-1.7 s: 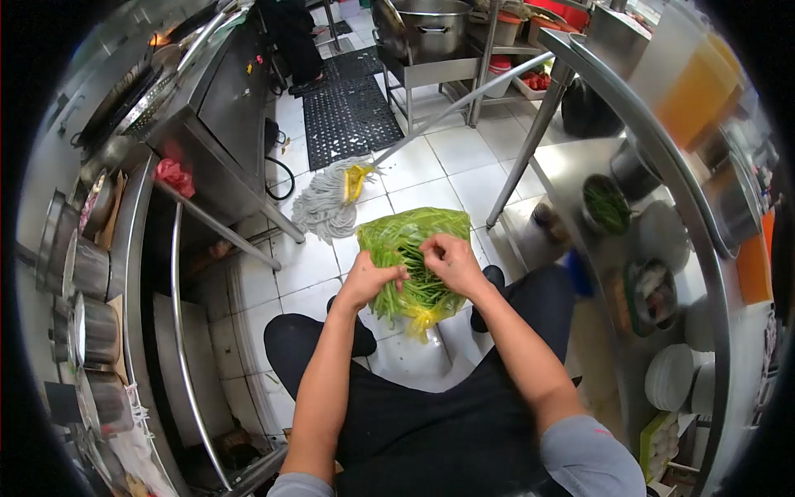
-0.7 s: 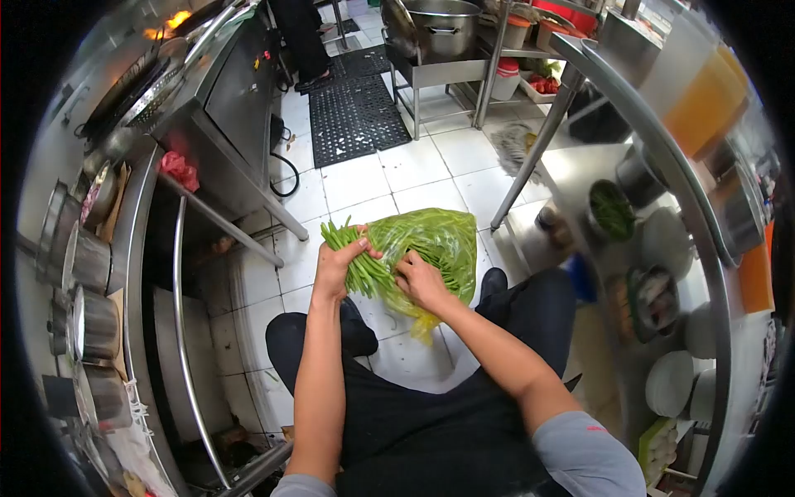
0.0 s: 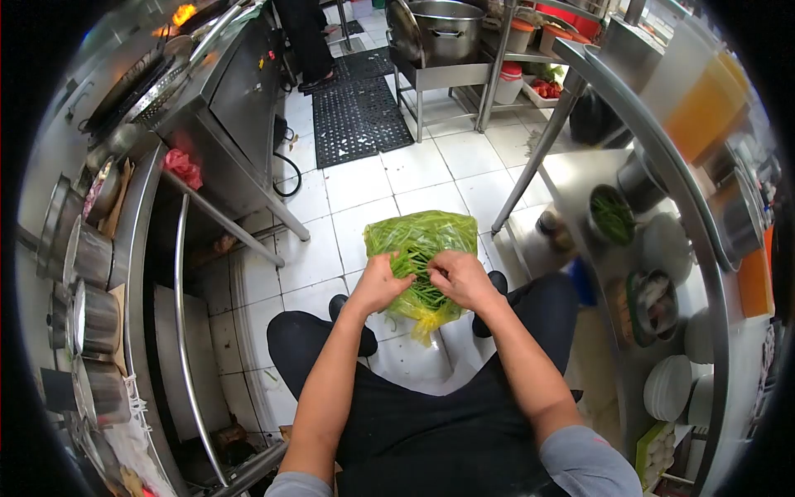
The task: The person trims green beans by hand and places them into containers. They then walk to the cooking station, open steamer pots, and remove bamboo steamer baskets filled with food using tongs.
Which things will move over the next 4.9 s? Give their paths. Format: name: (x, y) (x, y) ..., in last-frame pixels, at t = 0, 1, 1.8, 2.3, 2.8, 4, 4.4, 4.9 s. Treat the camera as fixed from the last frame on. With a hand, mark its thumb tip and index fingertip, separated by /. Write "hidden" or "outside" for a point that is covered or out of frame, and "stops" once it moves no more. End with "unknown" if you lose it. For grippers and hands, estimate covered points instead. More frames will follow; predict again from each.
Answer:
large bunch of green beans: (396, 267) (363, 259) (394, 267) (399, 264) (391, 266) (396, 266) (404, 274) (385, 274)
left hand: (414, 276)/(413, 263) (372, 243)/(368, 236) (414, 267)/(418, 260) (422, 266)/(418, 262) (412, 264)/(409, 258) (416, 264)/(413, 259) (418, 276)/(421, 266) (392, 255)/(392, 249)
right hand: (433, 271)/(434, 267) (427, 267)/(432, 270) (432, 258)/(429, 249) (434, 260)/(434, 253) (435, 254)/(436, 253) (435, 264)/(437, 263) (426, 273)/(426, 269) (409, 278)/(403, 277)

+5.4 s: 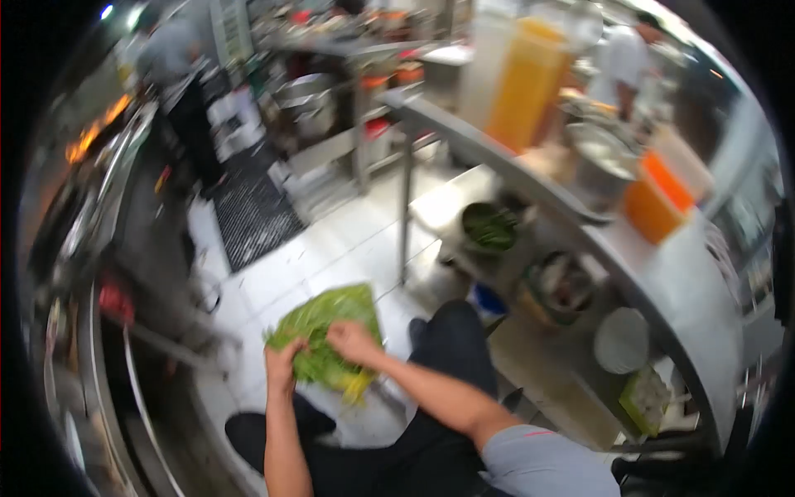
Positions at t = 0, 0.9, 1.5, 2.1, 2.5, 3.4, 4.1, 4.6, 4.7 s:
large bunch of green beans: (296, 354) (284, 355) (298, 356) (304, 358) (286, 355) (306, 351) (288, 356) (283, 356) (273, 352)
left hand: (299, 340)/(299, 335) (285, 336)/(283, 336) (310, 343)/(305, 341) (318, 351)/(312, 347) (285, 337)/(281, 333) (322, 349)/(314, 341) (290, 339)/(287, 331) (283, 338)/(278, 329) (268, 336)/(268, 331)
right hand: (329, 336)/(331, 337) (334, 342)/(334, 338) (320, 349)/(315, 346) (326, 339)/(327, 337) (327, 353)/(328, 360) (335, 354)/(347, 353) (333, 354)/(322, 343) (334, 331)/(334, 333) (334, 336)/(339, 336)

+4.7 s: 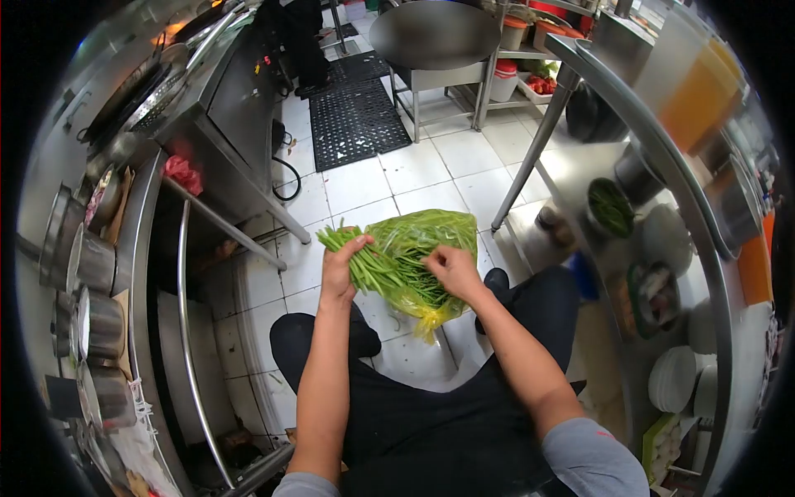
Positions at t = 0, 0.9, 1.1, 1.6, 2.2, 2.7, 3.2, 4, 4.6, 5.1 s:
large bunch of green beans: (359, 258) (403, 264) (397, 264) (375, 266) (360, 258) (394, 266) (403, 264) (383, 266) (383, 266) (395, 264)
left hand: (360, 239)/(360, 234) (418, 270)/(415, 257) (414, 269)/(409, 256) (384, 246)/(377, 237) (364, 238)/(355, 231) (411, 265)/(403, 255) (417, 270)/(411, 254) (395, 251)/(387, 239) (400, 257)/(390, 247) (405, 267)/(397, 251)
right hand: (428, 260)/(432, 261) (430, 265)/(433, 267) (427, 265)/(431, 262) (425, 270)/(421, 266) (436, 258)/(434, 260) (432, 276)/(434, 274) (432, 266)/(437, 264) (434, 253)/(431, 255) (433, 270)/(432, 267) (435, 263)/(437, 260)

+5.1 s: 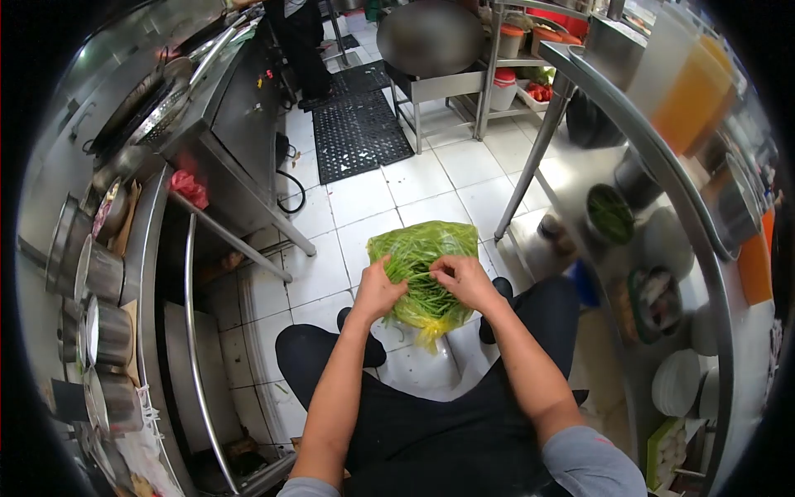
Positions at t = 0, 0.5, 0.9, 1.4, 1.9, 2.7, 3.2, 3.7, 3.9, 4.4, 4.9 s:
large bunch of green beans: (396, 276) (398, 278) (378, 280) (378, 278) (405, 278) (622, 199) (607, 207) (606, 203) (609, 209) stops
left hand: (406, 279)/(398, 263) (414, 282)/(408, 265) (386, 263)/(380, 252) (386, 263)/(378, 251) (416, 261)/(410, 257) (620, 170)/(609, 148) (599, 193)/(593, 179) (571, 196)/(569, 182) (501, 215)/(501, 201) (408, 271)/(398, 244) (426, 275)/(425, 264)
right hand: (436, 274)/(438, 271) (434, 267)/(436, 263) (419, 284)/(413, 283) (433, 265)/(431, 266) (400, 279)/(405, 262) (615, 178)/(619, 170) (609, 220)/(610, 190) (603, 219)/(603, 188) (604, 198)/(608, 178) (432, 274)/(431, 267) (435, 266)/(433, 262)

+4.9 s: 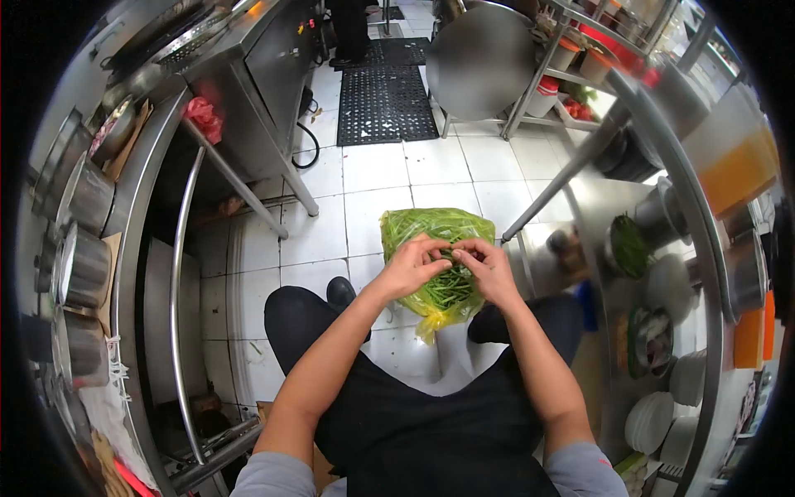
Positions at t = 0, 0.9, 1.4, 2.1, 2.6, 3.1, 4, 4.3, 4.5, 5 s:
small bunch of green beans: (445, 252) (403, 228) (416, 250) (427, 268) (413, 247) (405, 238) (444, 257) (427, 251) (426, 254) (424, 266)
left hand: (446, 263)/(445, 251) (403, 220)/(410, 223) (416, 257)/(422, 256) (434, 273)/(424, 273) (420, 240)/(421, 249) (411, 230)/(416, 243) (447, 265)/(446, 259) (434, 260)/(425, 265) (434, 263)/(426, 269) (430, 272)/(414, 273)
right hand: (455, 256)/(454, 251) (463, 252)/(461, 250) (443, 261)/(448, 253) (465, 256)/(466, 250) (433, 280)/(429, 278) (467, 255)/(467, 254) (469, 254)/(469, 253) (462, 255)/(462, 251) (461, 259)/(457, 253) (454, 270)/(456, 269)

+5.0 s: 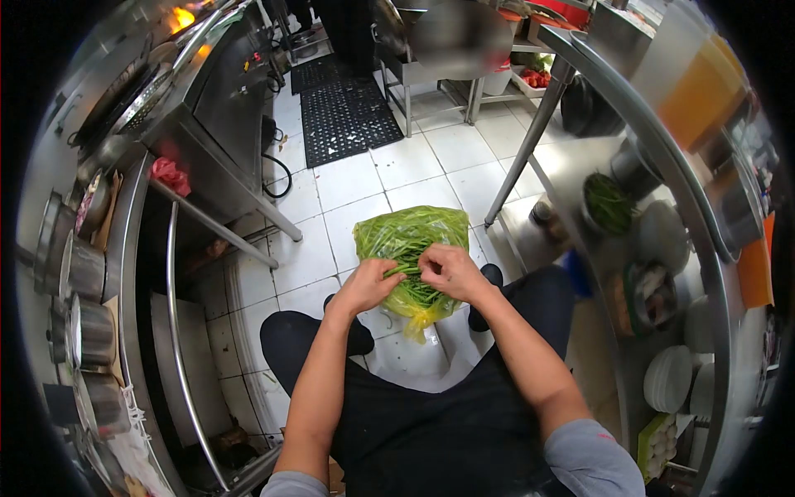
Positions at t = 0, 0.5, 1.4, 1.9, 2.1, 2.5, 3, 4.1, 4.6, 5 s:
small bunch of green beans: (396, 270) (376, 250) (363, 242) (411, 261) (400, 256) (367, 241) (354, 239) (382, 255) stops
left hand: (402, 275)/(388, 278) (385, 246)/(387, 256) (376, 241)/(376, 246) (415, 266)/(410, 266) (410, 256)/(410, 263) (372, 233)/(381, 245) (353, 227)/(362, 238) (390, 246)/(394, 256) (385, 244)/(389, 254) (384, 242)/(389, 255)
right hand: (425, 268)/(427, 266) (416, 277)/(409, 278) (421, 268)/(422, 267) (430, 259)/(434, 256) (442, 243)/(444, 241) (407, 278)/(405, 281) (408, 296)/(418, 288) (409, 269)/(406, 270) (410, 273)/(407, 273) (409, 270)/(410, 266)

